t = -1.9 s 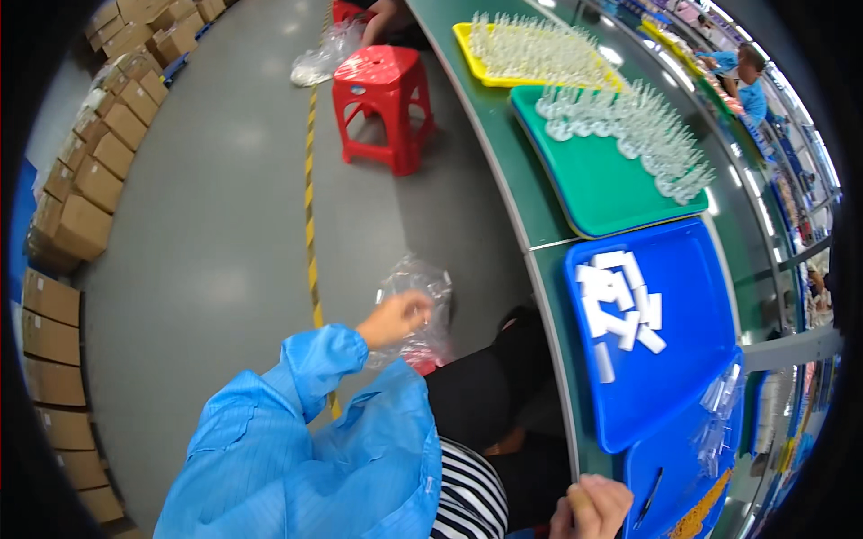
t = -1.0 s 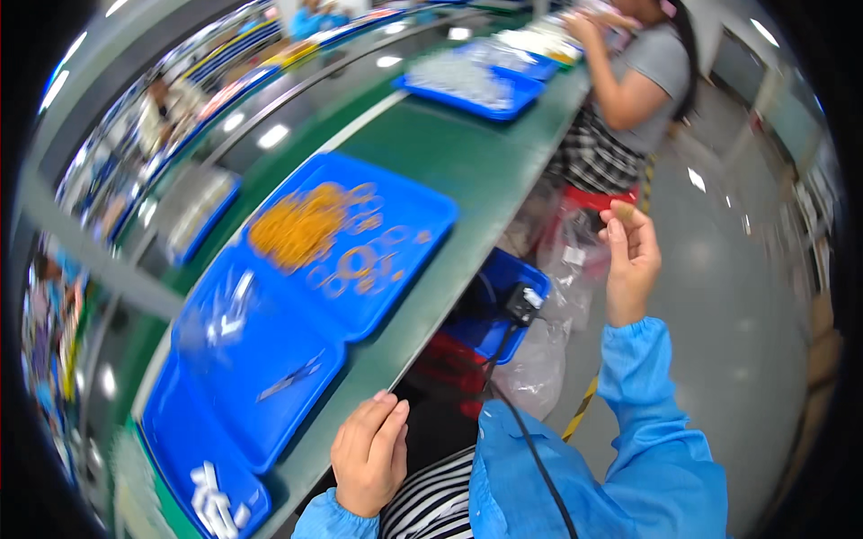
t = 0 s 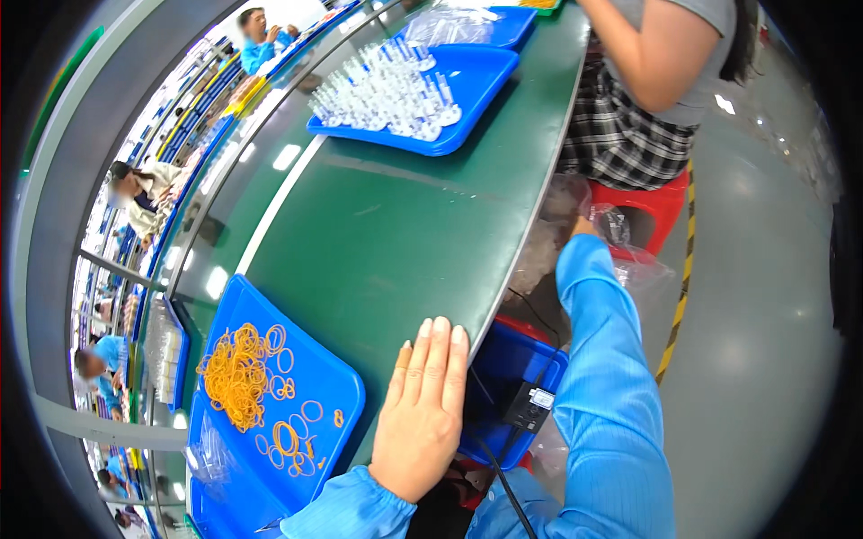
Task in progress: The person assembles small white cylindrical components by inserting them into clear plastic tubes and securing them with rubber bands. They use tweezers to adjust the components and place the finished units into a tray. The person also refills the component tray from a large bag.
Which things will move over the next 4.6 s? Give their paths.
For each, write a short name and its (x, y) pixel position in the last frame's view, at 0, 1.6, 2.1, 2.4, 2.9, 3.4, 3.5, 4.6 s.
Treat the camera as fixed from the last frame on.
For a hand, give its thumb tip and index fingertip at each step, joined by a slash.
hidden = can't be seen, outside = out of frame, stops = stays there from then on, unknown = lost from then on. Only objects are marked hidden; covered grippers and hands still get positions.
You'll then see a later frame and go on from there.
left hand: (436, 391)/(456, 332) (494, 421)/(501, 386) outside unknown

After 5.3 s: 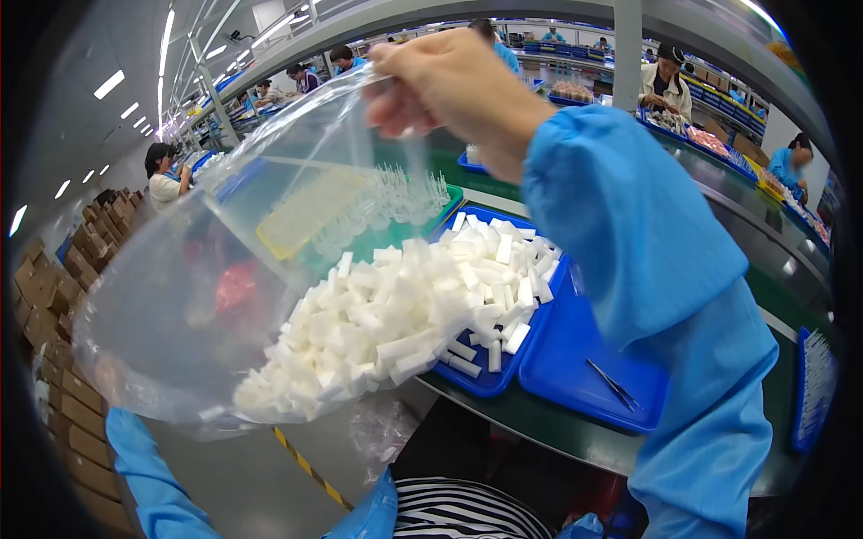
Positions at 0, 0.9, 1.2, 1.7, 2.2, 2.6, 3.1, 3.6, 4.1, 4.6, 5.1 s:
clear plastic bag of white cylinders: (276, 283) (331, 339) (317, 350) (301, 364) (308, 370) (313, 382) (291, 390) (291, 397) (278, 400) (266, 403) (226, 328)
left hand: (83, 341)/(80, 336) (305, 325)/(307, 317) (262, 327)/(271, 330) (208, 309)/(227, 324) (227, 318)/(245, 331) (216, 344)/(235, 347) (188, 351)/(204, 348) (176, 357)/(191, 381) unknown
right hand: (377, 56)/(369, 98) (390, 313)/(386, 272) (416, 341)/(406, 309) (450, 323)/(447, 299) (400, 350)/(390, 328) (415, 311)/(407, 288) (374, 381)/(355, 356) (408, 325)/(400, 314) (397, 317)/(387, 295) (389, 313)/(360, 274) (300, 229)/(310, 233)

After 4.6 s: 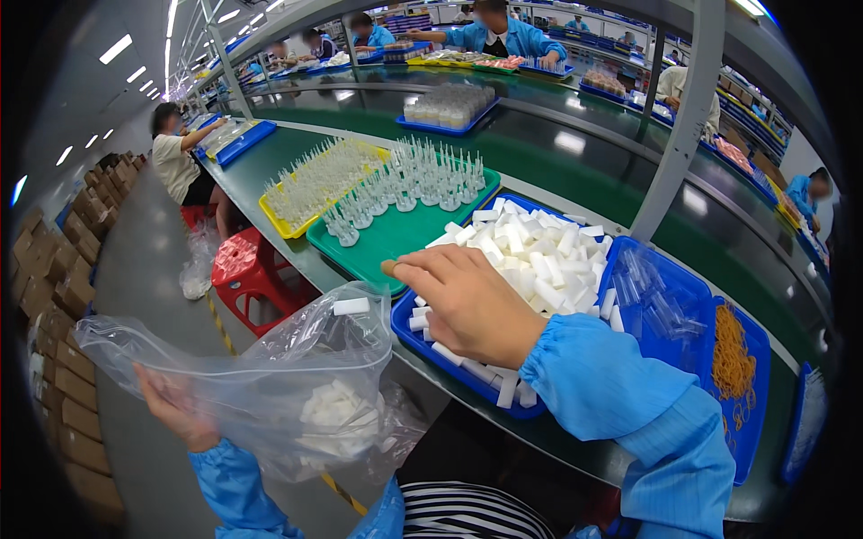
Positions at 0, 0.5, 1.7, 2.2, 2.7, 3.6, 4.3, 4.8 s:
clear plastic bag of white cylinders: (270, 391) (227, 315) hidden outside outside hidden hidden hidden
small bunch of white cylinders: hidden hidden (607, 366) (607, 366) (607, 366) (597, 355) (611, 344) (540, 241)
left hand: (137, 365)/(152, 360) (72, 270)/(72, 249) unknown
right hand: (426, 315)/(396, 269) (338, 227)/(348, 229) unknown

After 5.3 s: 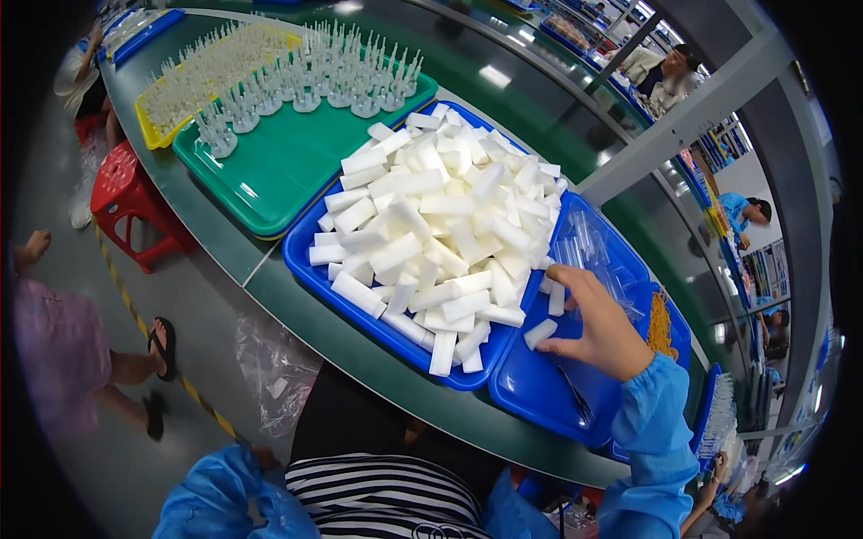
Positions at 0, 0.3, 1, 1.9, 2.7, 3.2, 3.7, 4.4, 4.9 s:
clear plastic bag of transparent tubes: (276, 371) (276, 371) (271, 357) (237, 397) (205, 397) (208, 476) (144, 473) (333, 130) (420, 58)
metal tweezers: (574, 393) (574, 393) (574, 393) (574, 393) (645, 418) hidden hidden (640, 410) (640, 410)
small bunch of white cylinders: (553, 294) (552, 329) (551, 349) (560, 209) hidden hidden hidden hidden hidden
left hand: (274, 464)/(271, 460) (285, 430)/(280, 433) (262, 407)/(265, 408) (139, 354)/(142, 357) unknown
right hand: (549, 349)/(555, 280) (559, 348)/(558, 311) (567, 365)/(561, 346) (568, 247)/(568, 214) (642, 400)/(657, 388) (190, 520)/(126, 483) unknown

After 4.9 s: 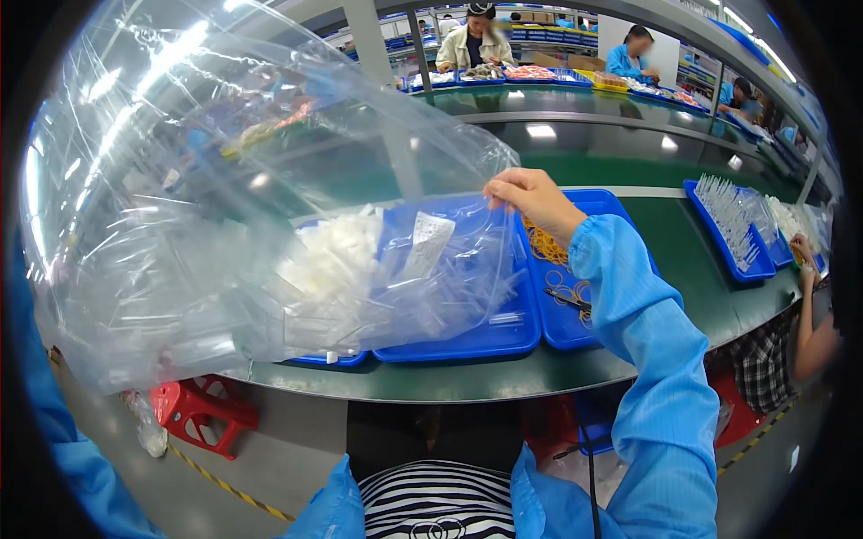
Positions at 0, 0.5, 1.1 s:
clear plastic bag of transparent tubes: (256, 229) (253, 200) (349, 170)
right hand: (493, 180)/(487, 189) (507, 177)/(505, 178) unknown

